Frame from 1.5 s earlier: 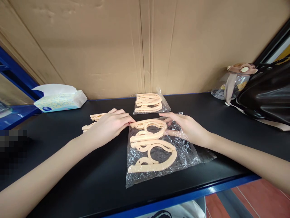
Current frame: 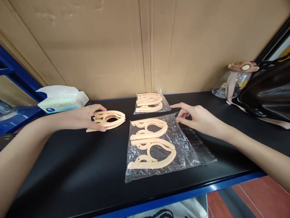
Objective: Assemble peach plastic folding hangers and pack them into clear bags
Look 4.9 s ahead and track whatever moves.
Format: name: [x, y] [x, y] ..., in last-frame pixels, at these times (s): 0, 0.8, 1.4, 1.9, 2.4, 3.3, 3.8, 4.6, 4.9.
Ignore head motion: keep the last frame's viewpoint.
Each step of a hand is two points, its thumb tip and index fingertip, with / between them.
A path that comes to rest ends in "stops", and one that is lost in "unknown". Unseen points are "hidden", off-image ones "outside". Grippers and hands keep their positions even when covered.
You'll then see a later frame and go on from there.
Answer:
peach folding hanger: [109, 118] [161, 129] [159, 123] [159, 125] [158, 126] [165, 130] [204, 120] [189, 138] [188, 142]
left hand: [107, 122]/[106, 112] [158, 148]/[155, 112] [147, 136]/[146, 109] [149, 140]/[148, 109] [148, 139]/[147, 111] [155, 147]/[155, 113] [131, 156]/[161, 133] [133, 163]/[155, 134] [129, 161]/[153, 135]
right hand: [178, 119]/[170, 108] [174, 131]/[171, 134] [173, 126]/[168, 128] [174, 126]/[174, 129] [174, 128]/[177, 130] [171, 144]/[163, 116] [209, 125]/[191, 105] [200, 144]/[174, 122] [195, 143]/[173, 122]

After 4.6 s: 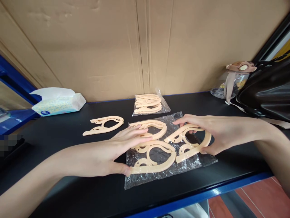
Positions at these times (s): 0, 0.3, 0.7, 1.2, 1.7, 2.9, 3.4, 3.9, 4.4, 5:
peach folding hanger: [189, 142] [189, 147] [189, 148] [185, 149] [176, 151] [155, 157] [153, 156] [152, 156] stops
left hand: [131, 169]/[154, 138] [126, 167]/[151, 139] [128, 170]/[149, 137] [129, 171]/[149, 136] [127, 173]/[148, 137] [127, 158]/[137, 140] [134, 172]/[115, 183] [126, 179]/[111, 183] [119, 173]/[119, 162] [118, 178]/[117, 166]
right hand: [201, 147]/[174, 124] [196, 146]/[172, 125] [205, 159]/[172, 124] [202, 157]/[169, 127] [195, 157]/[169, 121] [179, 162]/[158, 126] [177, 162]/[156, 129] [176, 160]/[156, 129] [176, 161]/[156, 131] [175, 162]/[155, 130]

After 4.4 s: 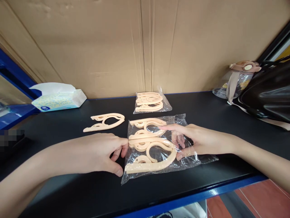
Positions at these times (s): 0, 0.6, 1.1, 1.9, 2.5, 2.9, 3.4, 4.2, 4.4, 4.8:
peach folding hanger: [153, 154] [152, 155] [154, 162] stops
peach folding hanger: [106, 122] [106, 122] [106, 122] [108, 118] [144, 117] [161, 133] [160, 127] [205, 116] [203, 128] [171, 138]
left hand: [120, 170]/[120, 160] [119, 175]/[118, 163] [130, 146]/[124, 149] [113, 118]/[100, 127] [137, 127]/[134, 106] [153, 146]/[151, 115] [149, 141]/[145, 114] [151, 153]/[152, 117] [151, 154]/[151, 119] [153, 158]/[151, 119]
right hand: [178, 160]/[158, 130] [177, 161]/[158, 129] [179, 144]/[164, 132] [179, 132]/[173, 118] [181, 117]/[176, 113] [178, 132]/[184, 137] [175, 141]/[167, 114] [206, 125]/[192, 106] [210, 138]/[190, 120] [179, 152]/[161, 123]

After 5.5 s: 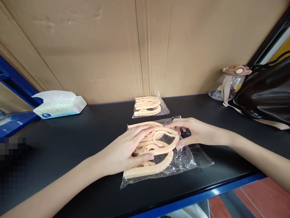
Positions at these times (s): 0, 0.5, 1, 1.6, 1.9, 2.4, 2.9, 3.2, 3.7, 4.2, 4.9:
clear plastic bag: [161, 152] [160, 152] [159, 152] [158, 151] [158, 151] [163, 148] [167, 149] [164, 152] [158, 150] [158, 146] [160, 152]
peach folding hanger: [159, 141] [156, 142] [153, 143] [149, 142] [148, 141] hidden hidden hidden hidden [156, 141] [159, 147]
left hand: [153, 157]/[156, 128] [155, 162]/[156, 127] [153, 159]/[157, 127] [152, 159]/[155, 130] [154, 159]/[156, 129] [175, 173]/[172, 136] [187, 171]/[181, 135] [171, 138]/[170, 117] [178, 154]/[180, 160] [183, 191]/[175, 184] [199, 217]/[182, 208]
right hand: [176, 150]/[162, 131] [174, 145]/[162, 130] [169, 145]/[162, 132] [166, 147]/[157, 132] [164, 148]/[155, 133] [177, 122]/[177, 114] [179, 114]/[179, 108] [177, 125]/[175, 114] [170, 140]/[159, 116] [168, 134]/[158, 127] [147, 126]/[165, 133]

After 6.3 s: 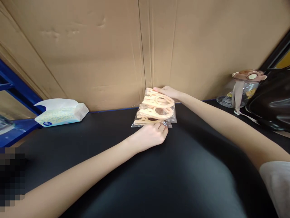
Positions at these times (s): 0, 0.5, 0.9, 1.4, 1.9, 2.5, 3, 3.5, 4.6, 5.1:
clear plastic bag: [157, 107] [152, 112] [153, 110] [155, 114] [155, 114] [155, 114] [155, 114] [155, 114] [153, 106] [155, 154]
left hand: [159, 128]/[162, 129] [151, 124]/[164, 118] [155, 121]/[165, 114] [162, 165]/[159, 140] [157, 162]/[158, 141] unknown
right hand: [152, 89]/[158, 98] [147, 92]/[154, 98] [158, 85]/[162, 94] [168, 160]/[160, 143] [176, 169]/[164, 141] [176, 168]/[165, 142] unknown

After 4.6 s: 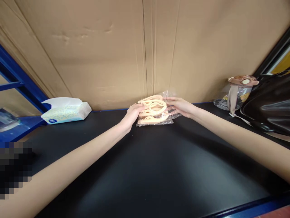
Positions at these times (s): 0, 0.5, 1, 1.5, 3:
clear plastic bag: [154, 107] [156, 148] [160, 151] [159, 167] [203, 109]
peach folding hanger: hidden [153, 143] hidden hidden [170, 171]
clear bag of peach hangers: [154, 121] [154, 121] [154, 121] [154, 121] [156, 114]
left hand: [147, 107]/[147, 106] [143, 136]/[137, 126] [151, 150]/[150, 127] [139, 144]/[135, 148] [146, 106]/[144, 106]
right hand: [165, 102]/[161, 101] [169, 146]/[166, 126] [171, 156]/[172, 127] [177, 162]/[169, 137] [197, 115]/[192, 113]

